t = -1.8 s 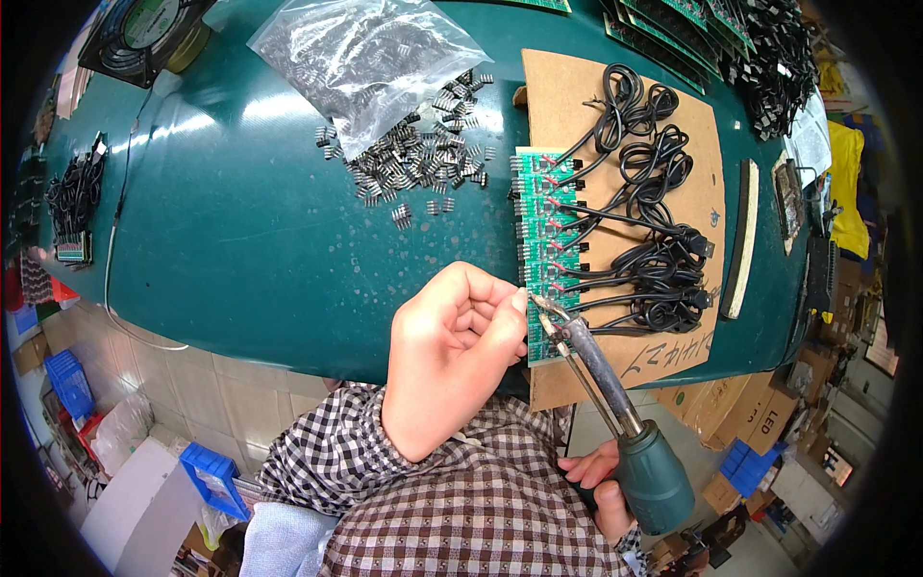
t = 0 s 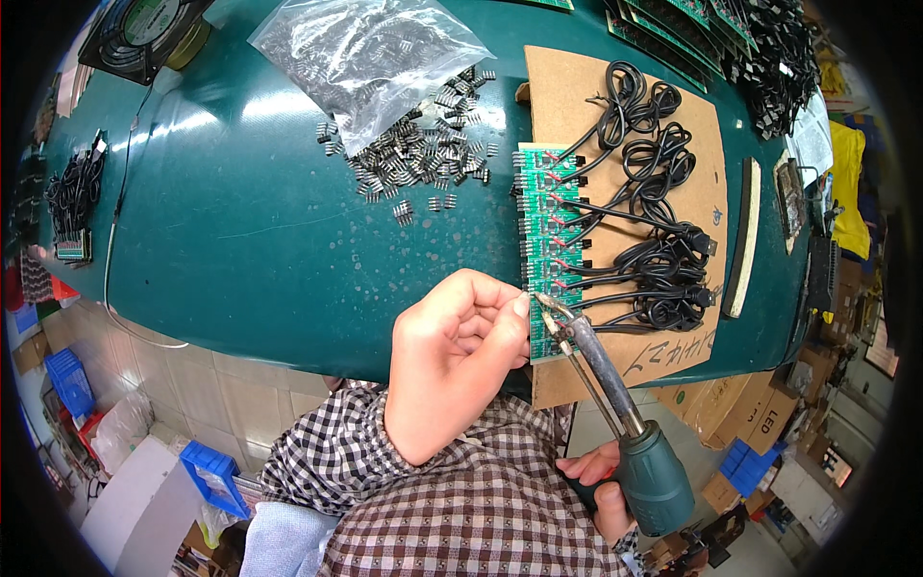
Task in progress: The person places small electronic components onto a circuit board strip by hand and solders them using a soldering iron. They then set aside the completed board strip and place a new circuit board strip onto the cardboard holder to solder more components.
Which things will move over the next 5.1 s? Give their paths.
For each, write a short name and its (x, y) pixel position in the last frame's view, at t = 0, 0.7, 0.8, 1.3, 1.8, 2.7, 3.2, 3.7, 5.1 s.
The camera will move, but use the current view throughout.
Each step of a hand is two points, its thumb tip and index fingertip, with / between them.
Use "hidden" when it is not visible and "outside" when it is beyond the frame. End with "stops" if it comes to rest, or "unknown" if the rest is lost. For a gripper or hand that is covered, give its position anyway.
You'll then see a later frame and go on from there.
green soldering gun: (637, 436) (678, 431) (698, 419) (697, 402) (693, 408) (700, 401) (699, 401) (699, 400) (692, 391)
small black pin connector: hidden hidden hidden hidden (387, 199) hidden hidden hidden (558, 393)
left hand: (523, 305)/(521, 308) (491, 309)/(493, 301) (428, 285)/(428, 263) (393, 218)/(383, 212) (369, 214)/(366, 202) (474, 343)/(524, 299) (467, 322)/(526, 282) (470, 322)/(521, 276) (535, 401)/(535, 388)
right hand: (608, 488)/(599, 454) (648, 486)/(630, 439) (668, 472)/(649, 425) (675, 467)/(644, 426) (670, 472)/(638, 430) (671, 464)/(656, 411) unknown

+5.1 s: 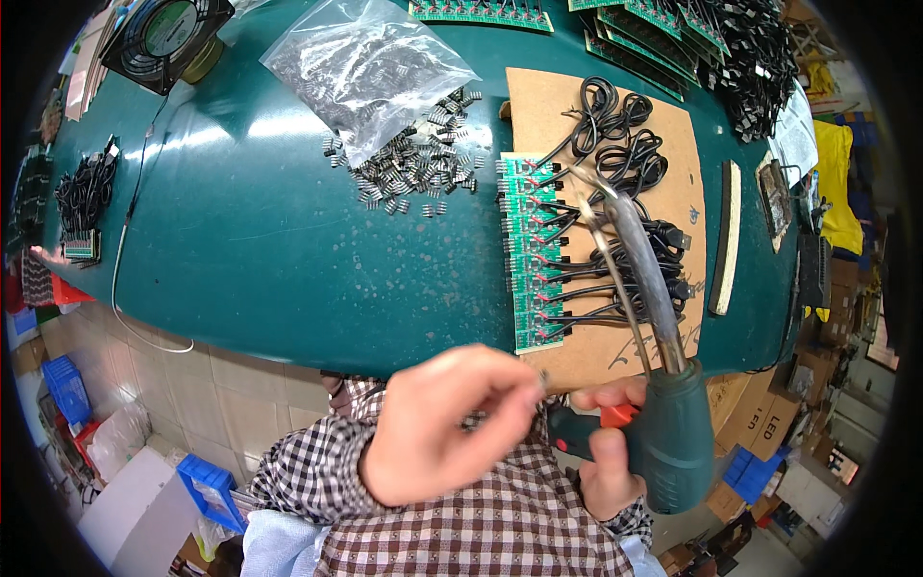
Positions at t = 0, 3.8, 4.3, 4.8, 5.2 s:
green soldering gun: (674, 375) (628, 426) (629, 436) (637, 439) (679, 411)
small black pin connector: (542, 381) hidden (516, 307) stops
right hand: (586, 434)/(622, 384) (613, 479)/(594, 452) (605, 487)/(597, 449) (614, 496)/(603, 450) (662, 467)/(641, 425)

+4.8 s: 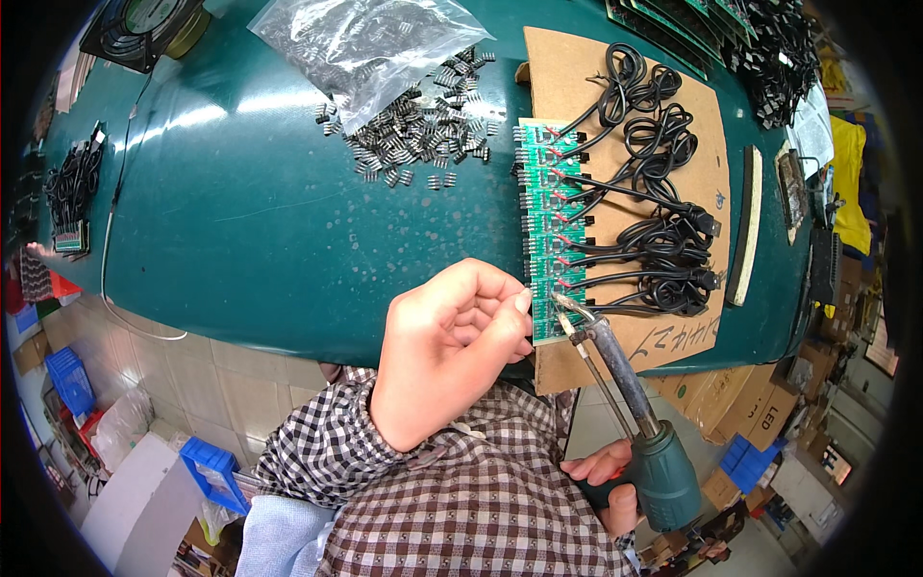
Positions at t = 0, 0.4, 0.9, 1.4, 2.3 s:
green soldering gun: (652, 436) (698, 411) (707, 395) (722, 364) (688, 423)
small black pin connector: hidden hidden (428, 159) (581, 376) (525, 325)
left hand: (523, 302)/(523, 300) (424, 244)/(417, 212) (416, 172)/(415, 154) (551, 370)/(528, 311) (516, 336)/(513, 333)
right hand: (626, 496)/(615, 445) (679, 470)/(657, 423) (689, 463)/(651, 419) (614, 433)/(651, 370) (652, 482)/(645, 414)

